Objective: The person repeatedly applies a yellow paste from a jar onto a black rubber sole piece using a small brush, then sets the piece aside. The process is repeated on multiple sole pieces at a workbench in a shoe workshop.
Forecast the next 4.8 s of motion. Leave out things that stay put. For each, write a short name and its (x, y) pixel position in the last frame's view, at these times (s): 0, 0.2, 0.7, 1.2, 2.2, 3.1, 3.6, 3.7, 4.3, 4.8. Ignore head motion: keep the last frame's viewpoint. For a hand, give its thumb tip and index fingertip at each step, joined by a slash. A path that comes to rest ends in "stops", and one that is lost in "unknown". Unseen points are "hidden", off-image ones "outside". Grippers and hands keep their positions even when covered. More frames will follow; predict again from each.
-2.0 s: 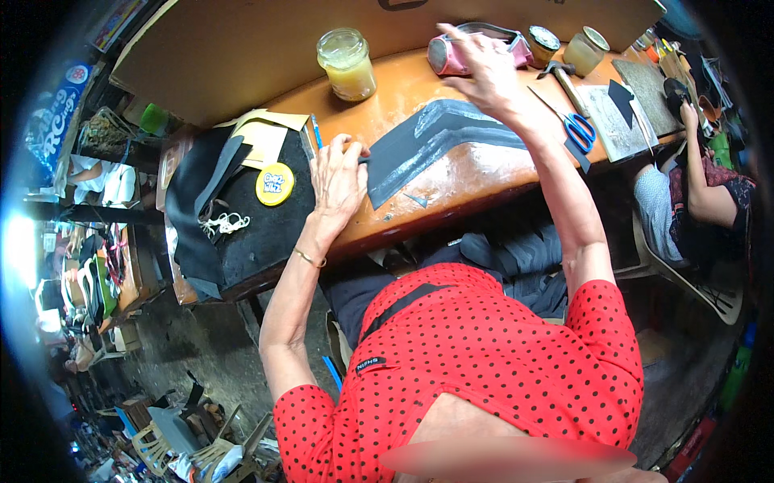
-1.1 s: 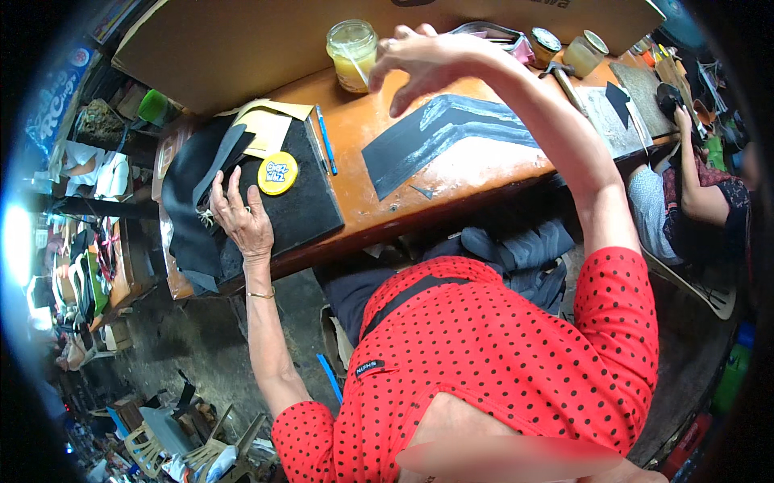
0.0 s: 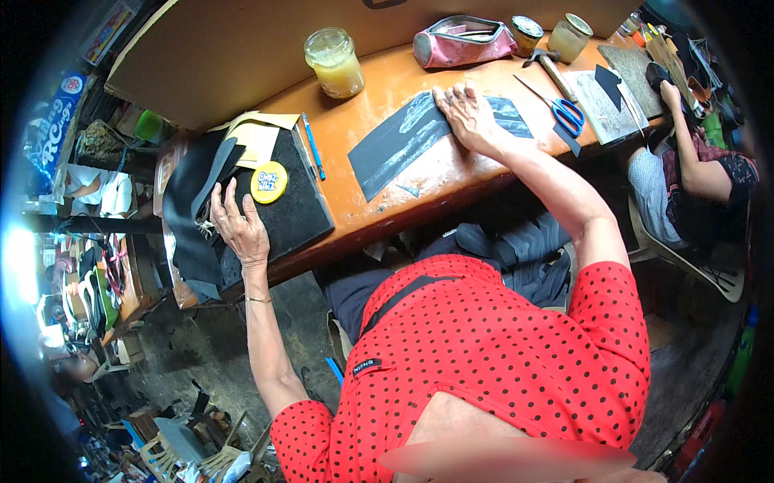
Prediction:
left hand: (248, 196)/(232, 180) (247, 195)/(231, 180) (248, 194)/(232, 178) (245, 196)/(230, 180) (243, 198)/(228, 183) (224, 200)/(207, 190) stops
right hand: (453, 117)/(432, 89) (447, 123)/(416, 101) (411, 156)/(379, 135) (428, 145)/(400, 124) (352, 76)/(342, 43) (512, 116)/(498, 100) (515, 123)/(510, 100) (511, 124)/(507, 97) (453, 119)/(439, 90) (428, 145)/(396, 118)

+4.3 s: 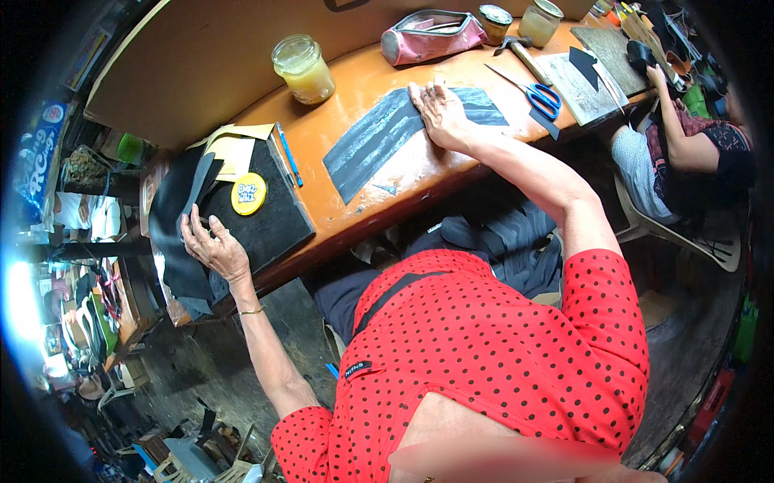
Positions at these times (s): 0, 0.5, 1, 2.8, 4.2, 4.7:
black rubber piece with paste streaks: (403, 114) (403, 114) (403, 114) (410, 108) (308, 66) (507, 130)
smooth black rubber piece: (171, 205) (171, 205) (171, 205) (166, 223) (451, 134) (516, 202)
left hand: (210, 216)/(193, 206) (213, 215)/(196, 204) (213, 217)/(195, 205) (165, 244)/(151, 250) (446, 76)/(447, 44) (466, 87)/(470, 82)
right hand: (428, 114)/(410, 87) (403, 142)/(369, 118) (353, 182)/(324, 159) (471, 79)/(469, 32) (647, 72)/(665, 28) (612, 185)/(612, 161)

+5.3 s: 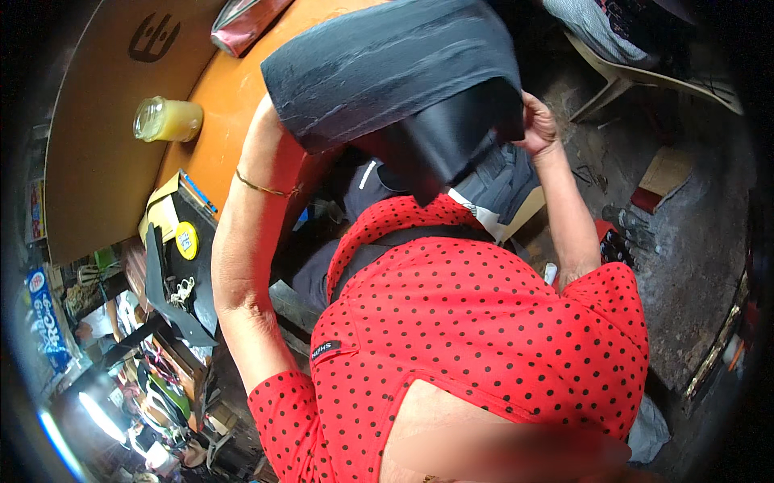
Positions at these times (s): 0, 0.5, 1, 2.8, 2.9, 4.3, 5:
black rubber piece with paste streaks: (405, 60) (452, 92) (352, 10) (127, 269) (133, 266) stops
smooth black rubber piece: (453, 139) (408, 126) (281, 76) hidden hidden hidden hidden
grey-black rubber piece with traced lines: (161, 296) (161, 296) (161, 296) (161, 296) (161, 296) (89, 355) (280, 114)
glossy black rubber piece: hidden hidden hidden hidden hidden (110, 351) (228, 161)
left hand: (284, 77)/(298, 71) (277, 91)/(329, 109) (287, 163)/(263, 88) (132, 315)/(116, 316) (133, 317)/(119, 321) (83, 392)/(73, 360) (219, 181)/(220, 177)
right hand: (530, 97)/(492, 75) (521, 47)/(508, 10) outside (160, 205)/(160, 173) (168, 202)/(163, 168) (284, 114)/(265, 70) (336, 53)/(345, 7)

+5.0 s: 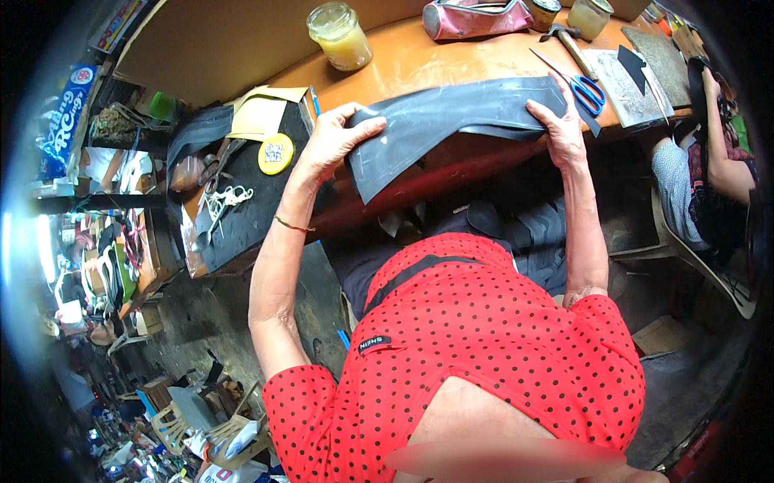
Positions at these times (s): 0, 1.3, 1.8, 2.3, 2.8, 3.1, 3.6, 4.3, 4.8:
grey-black rubber piece with traced lines: (450, 109) (494, 111) (449, 93) (439, 100) (523, 53) (536, 50) (453, 106) stops
glossy black rubber piece: (453, 123) (500, 117) (455, 109) (453, 119) stops
yellow jar lid: (276, 153) (276, 153) (276, 153) (276, 153) (276, 153) (276, 153) (276, 153) (324, 27) (331, 14)
left hand: (383, 121)/(378, 118) (378, 148)/(388, 132) (367, 120)/(364, 104) (360, 127)/(364, 120) outside/(528, 5) (497, 3)/(528, 5) (373, 122)/(369, 123) (339, 36)/(329, 26) (341, 15)/(332, 8)
right hand: (527, 104)/(548, 75) (571, 96)/(571, 68) (558, 95)/(551, 76) (548, 102)/(580, 80) (581, 88)/(616, 79) (595, 105)/(625, 100) (574, 101)/(597, 82) (584, 89)/(602, 86) (579, 92)/(596, 87)

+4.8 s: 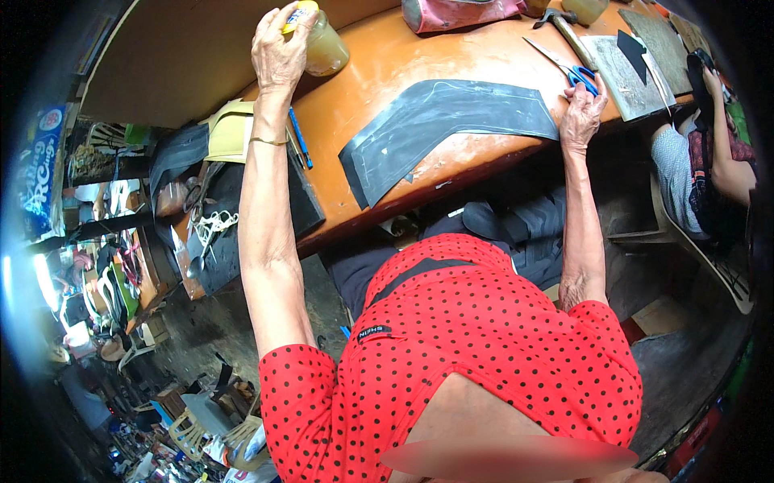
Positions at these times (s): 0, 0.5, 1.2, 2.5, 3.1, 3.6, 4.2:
grey-black rubber piece with traced lines: (441, 106) (441, 106) (435, 119) (181, 354) (171, 163) (250, 162) (247, 169)
glossy black rubber piece: (441, 118) (441, 118) (436, 131) (189, 368) (181, 170) (260, 167) (254, 175)
left hand: (309, 17)/(299, 9) (314, 27)/(250, 9) (375, 170)/(376, 150) (208, 343)/(211, 329) (161, 223)/(159, 196) (226, 226)/(221, 230) (411, 161)/(400, 115)
right hand: (577, 83)/(595, 77) (573, 82)/(592, 76) (537, 101)/(556, 79) (339, 177)/(327, 130) (461, 74)/(472, 26) (513, 53)/(526, 18) (514, 84)/(535, 46)

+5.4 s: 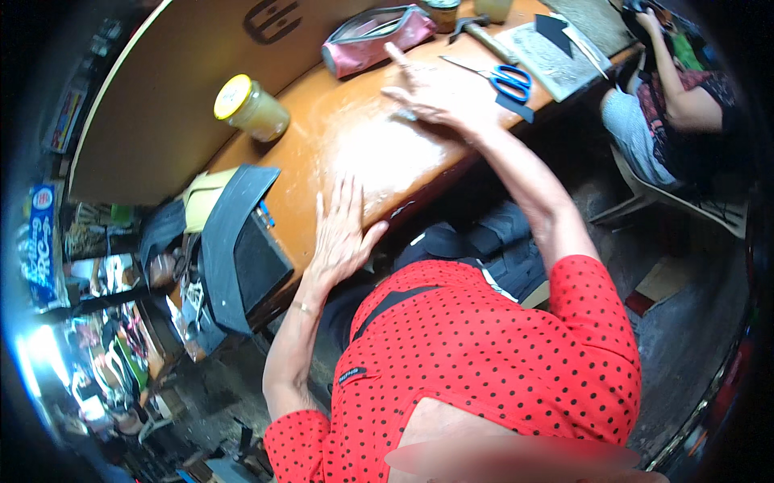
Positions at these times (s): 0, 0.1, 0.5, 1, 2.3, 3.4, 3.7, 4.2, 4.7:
glass jar of yellow paste: (255, 110) (255, 110) (255, 110) (255, 110) (257, 113) (217, 145) stops
yellow jar lid: (232, 97) (232, 97) (232, 97) (232, 97) (234, 98) (192, 136) stops
pink zip pouch: (376, 40) (376, 40) (376, 40) (367, 48) (422, 58) (557, 50) stops
right hand: (388, 99)/(396, 51) (374, 115)/(379, 69) (418, 110)/(415, 49) (402, 52)/outside (477, 65)/(455, 15) (486, 58)/(506, 14) (386, 111)/(380, 74) (325, 123)/(324, 86) (340, 184)/(328, 149)

